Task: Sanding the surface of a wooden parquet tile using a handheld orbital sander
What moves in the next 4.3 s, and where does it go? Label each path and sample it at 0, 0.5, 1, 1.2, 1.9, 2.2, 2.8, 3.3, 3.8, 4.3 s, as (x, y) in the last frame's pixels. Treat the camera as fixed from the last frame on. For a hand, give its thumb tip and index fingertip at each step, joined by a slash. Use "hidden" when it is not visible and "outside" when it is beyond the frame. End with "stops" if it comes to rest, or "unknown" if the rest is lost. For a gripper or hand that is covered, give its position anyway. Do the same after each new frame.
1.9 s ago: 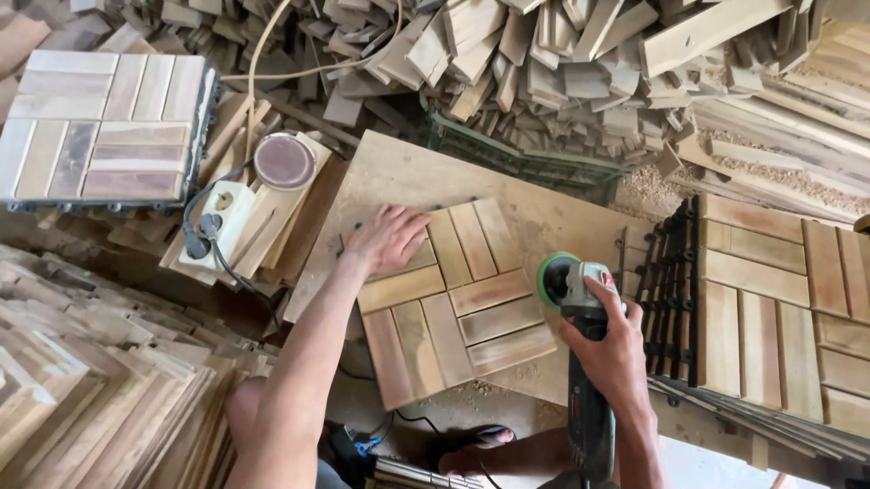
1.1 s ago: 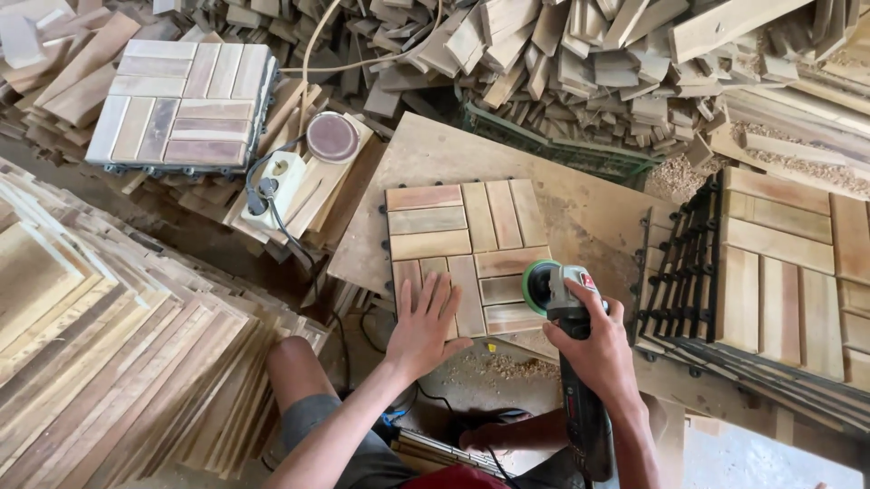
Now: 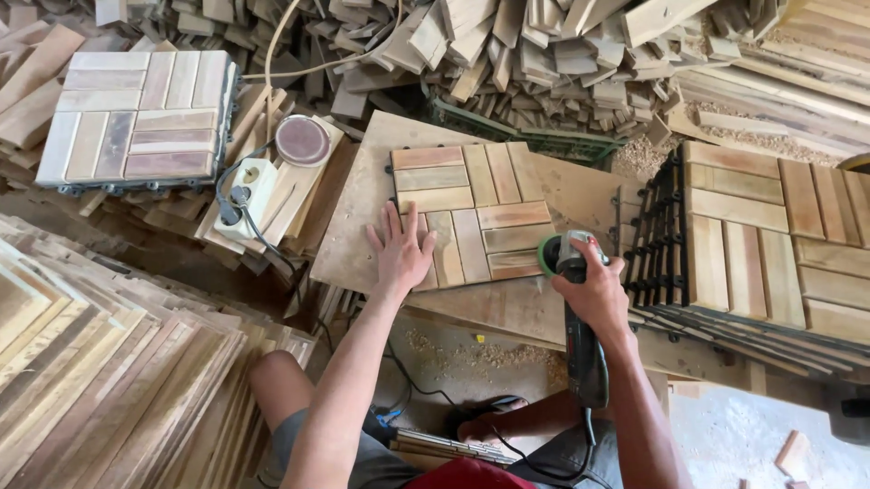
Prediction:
handheld power sander with green pad: (582, 310) (541, 321) (588, 308) (591, 305) (533, 303) (557, 300) (566, 289) (544, 296) (585, 287) (564, 282)
right hand: (554, 282)/(572, 244) (509, 296)/(522, 254) (560, 280)/(578, 242) (564, 275)/(583, 239) (500, 280)/(507, 240) (528, 275)/(541, 236) (542, 265)/(558, 226) (518, 271)/(528, 231) (560, 257)/(576, 221) (536, 256)/(551, 218)

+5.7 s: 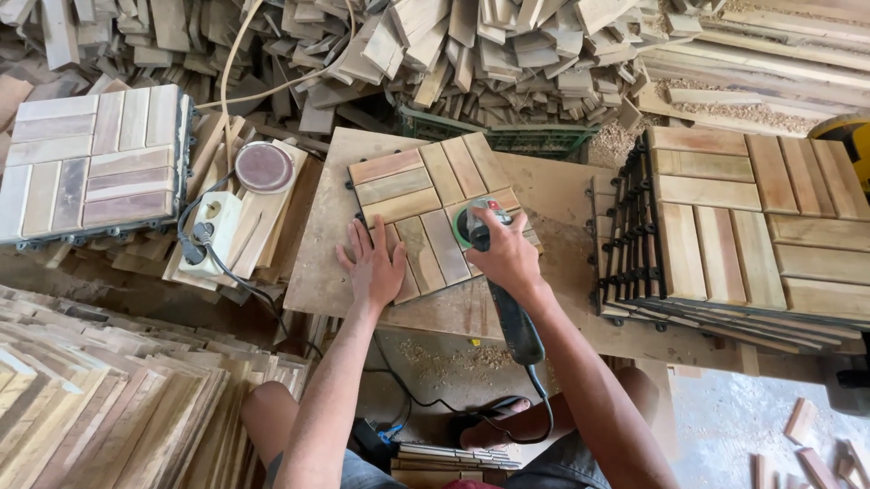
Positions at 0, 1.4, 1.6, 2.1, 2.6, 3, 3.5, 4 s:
handheld power sander with green pad: (502, 276) (532, 264) (533, 266) (496, 263) (525, 253) (493, 258) (495, 257) (501, 258)
right hand: (470, 254)/(474, 213) (506, 239)/(513, 199) (504, 239)/(515, 199) (465, 241)/(469, 201) (499, 228)/(509, 189) (462, 236)/(467, 196) (466, 234)/(470, 194) (473, 235)/(478, 196)

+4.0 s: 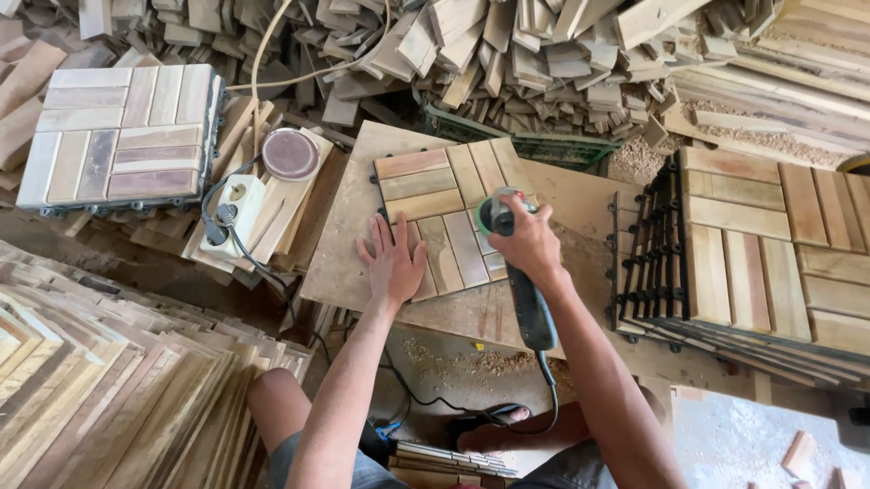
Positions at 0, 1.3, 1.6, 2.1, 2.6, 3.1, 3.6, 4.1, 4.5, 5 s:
handheld power sander with green pad: (519, 265) (526, 265) (525, 264) (557, 256) (510, 261) (557, 250) (502, 256) (543, 247) (549, 248) (525, 255)
right hand: (493, 240)/(501, 201) (498, 239)/(510, 200) (496, 240)/(507, 200) (529, 229)/(548, 192) (482, 238)/(489, 197) (531, 223)/(549, 185) (473, 232)/(482, 192) (517, 220)/(530, 182) (525, 219)/(541, 182) (499, 230)/(509, 192)

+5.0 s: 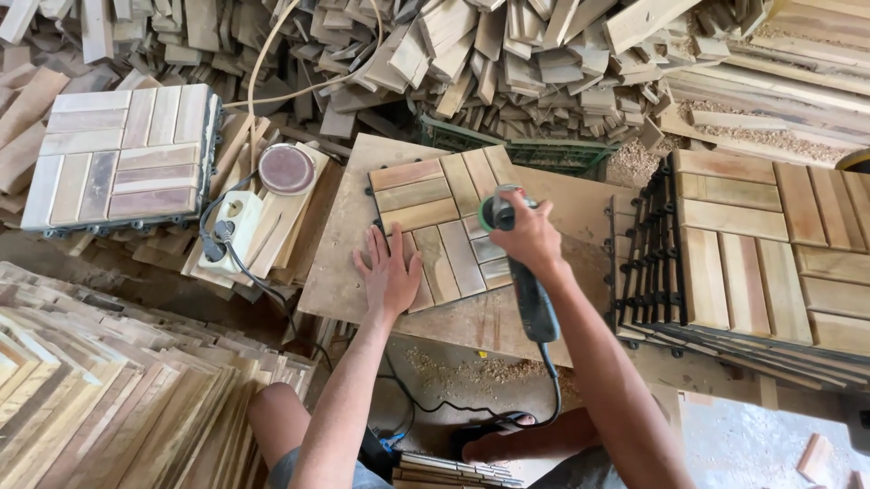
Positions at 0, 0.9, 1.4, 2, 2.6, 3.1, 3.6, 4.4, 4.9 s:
handheld power sander with green pad: (522, 261) (555, 257) (514, 266) (548, 263) (557, 258) (547, 264) (538, 263) (538, 262) (557, 255)
right hand: (494, 237)/(504, 198) (526, 230)/(541, 192) (485, 243)/(493, 204) (520, 237)/(533, 199) (534, 229)/(549, 192) (519, 238)/(531, 199) (511, 237)/(522, 197) (508, 238)/(518, 198) (533, 226)/(551, 190)

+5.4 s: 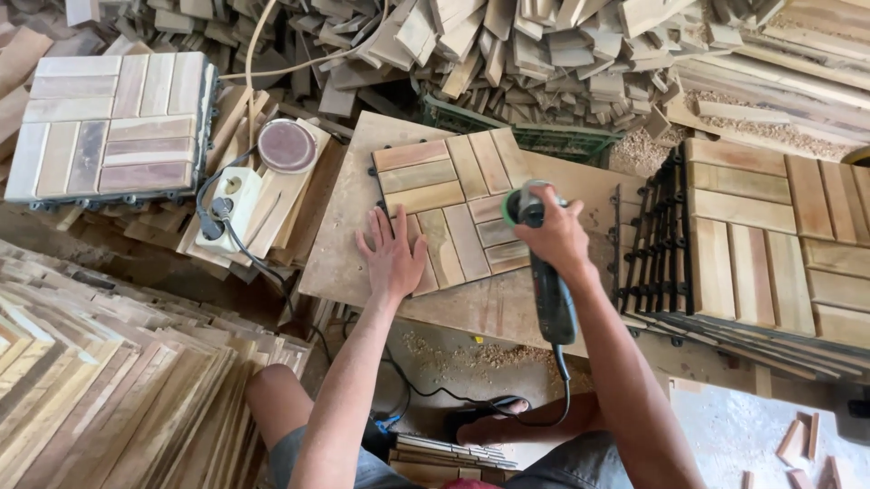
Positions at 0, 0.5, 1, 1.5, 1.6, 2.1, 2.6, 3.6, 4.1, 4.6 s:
handheld power sander with green pad: (544, 259) (533, 268) (566, 264) (532, 279) (541, 278) (560, 277) (535, 285) (528, 262) (549, 252) (570, 246)
right hand: (516, 232)/(533, 192) (503, 243)/(512, 202) (544, 234)/(561, 195) (498, 254)/(508, 213) (509, 254)/(518, 213) (531, 248)/(548, 208) (504, 263)/(512, 217) (496, 240)/(504, 197) (519, 227)/(530, 188) (538, 220)/(555, 179)

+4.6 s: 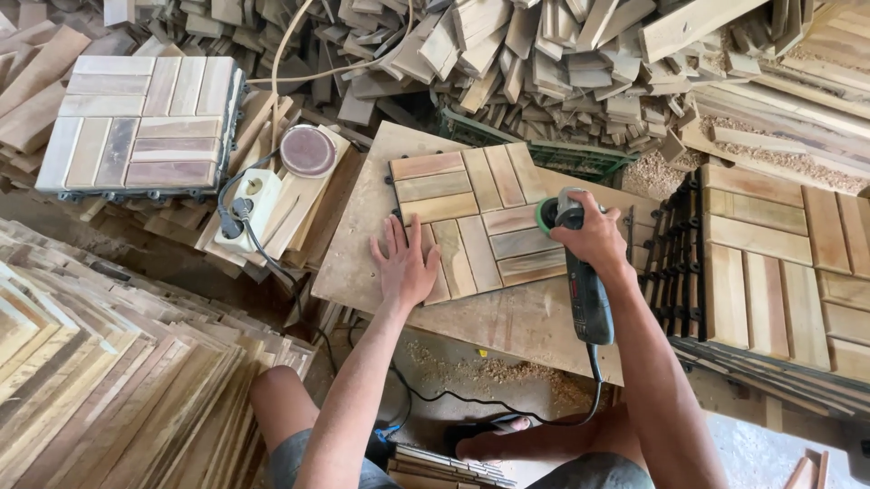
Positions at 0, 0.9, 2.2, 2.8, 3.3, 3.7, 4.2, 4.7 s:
handheld power sander with green pad: (582, 264) (530, 275) (541, 286) (586, 282) (556, 300) (583, 297) (552, 319) (578, 310)
right hand: (551, 236)/(569, 197) (497, 249)/(507, 210) (510, 260)/(517, 219) (561, 252)/(579, 212) (523, 275)/(535, 232) (555, 266)/(575, 227) (516, 292)/(527, 250) (548, 281)/(567, 241)

